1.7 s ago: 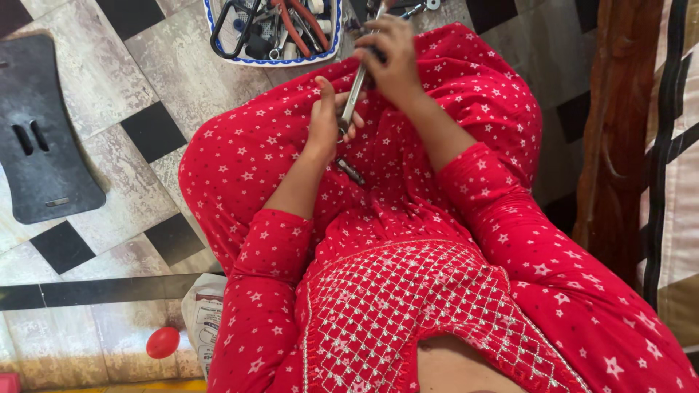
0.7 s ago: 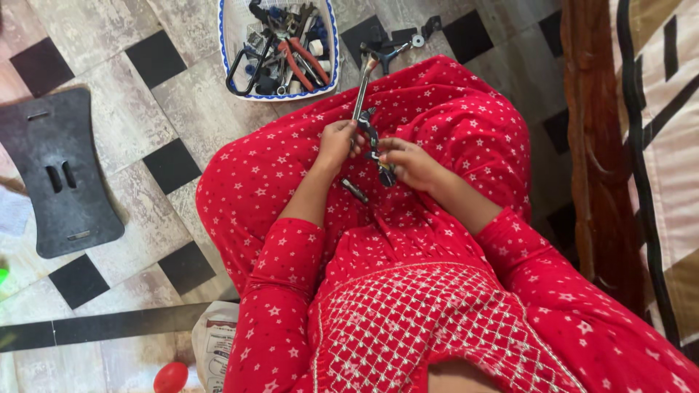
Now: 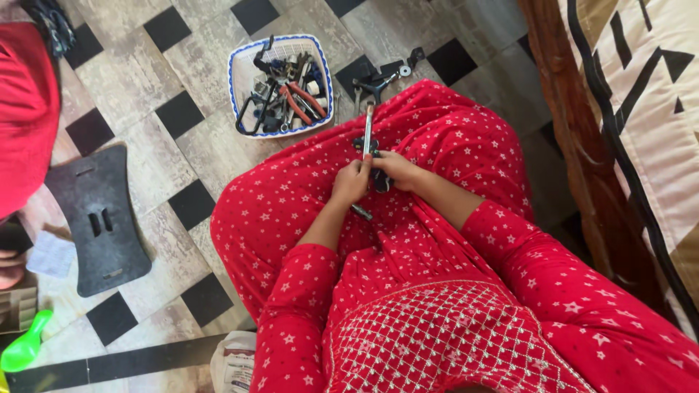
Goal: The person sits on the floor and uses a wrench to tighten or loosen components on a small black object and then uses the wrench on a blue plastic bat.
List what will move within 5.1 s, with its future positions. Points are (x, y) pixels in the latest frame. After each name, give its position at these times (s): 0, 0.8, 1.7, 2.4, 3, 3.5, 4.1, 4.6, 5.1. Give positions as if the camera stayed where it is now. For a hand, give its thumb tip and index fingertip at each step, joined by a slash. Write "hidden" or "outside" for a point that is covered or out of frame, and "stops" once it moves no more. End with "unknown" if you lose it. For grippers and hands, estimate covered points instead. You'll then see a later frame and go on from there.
long silver ring wrench: (367, 142) (368, 140) (370, 140) (370, 141) (372, 137) (374, 138) (322, 157) (328, 154) (393, 156)
small black brake caliper: (375, 164) (376, 166) (377, 165) (379, 166) (382, 167) (384, 166) (362, 184) (372, 165) (415, 125)
left hand: (369, 155)/(365, 174) (377, 164)/(371, 167) (381, 174)/(371, 168) (382, 175)/(370, 170) outside/(398, 370) outside (333, 153)/(343, 152) (340, 159)/(347, 160) (381, 176)/(386, 188)
right hand: (367, 158)/(364, 161) (371, 154)/(367, 160) (371, 154)/(369, 160) (373, 153)/(372, 161) (374, 158)/(373, 164) (376, 157)/(376, 164) (350, 204)/(346, 191) (367, 157)/(364, 161) (415, 109)/(413, 102)

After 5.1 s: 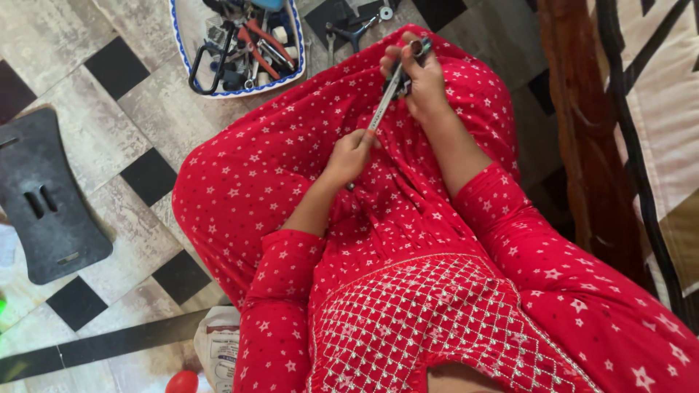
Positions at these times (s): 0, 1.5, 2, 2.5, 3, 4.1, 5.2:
long silver ring wrench: (383, 106) (380, 111) (387, 96) (385, 105) (384, 169) (318, 95) (338, 146)
small black brake caliper: (408, 68) (434, 97) (440, 75) (411, 94) (383, 126) (386, 91) (378, 118)
left hand: (371, 129)/(375, 142) (354, 125)/(348, 123) (362, 120)/(363, 124) (367, 131)/(368, 133) (346, 108)/(343, 114) (212, 101)/(225, 97) (314, 60)/(262, 23)
right hand: (410, 49)/(407, 39) (430, 81)/(418, 74) (473, 22)/(451, 34) (399, 64)/(395, 63) (347, 119)/(352, 141) (392, 81)/(381, 64) (402, 151)/(379, 141)

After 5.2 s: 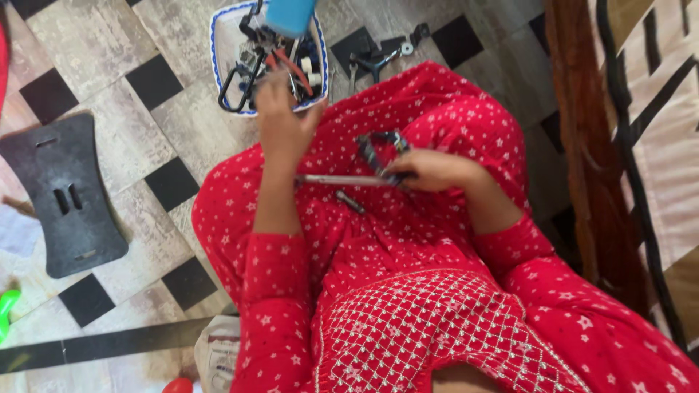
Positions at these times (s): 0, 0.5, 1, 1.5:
long silver ring wrench: (345, 180) (342, 194) stops
small black brake caliper: (383, 155) (391, 171) stops
blue plastic cricket bat: (289, 14) outside (361, 256) (288, 165)
left hand: (326, 101)/(281, 69) (323, 48)/(302, 25) (170, 266)/(190, 221) (137, 126)/(56, 86)
right hand: (406, 185)/(385, 175) (395, 153)/(386, 145) (402, 126)/(421, 74) (414, 229)/(401, 212)

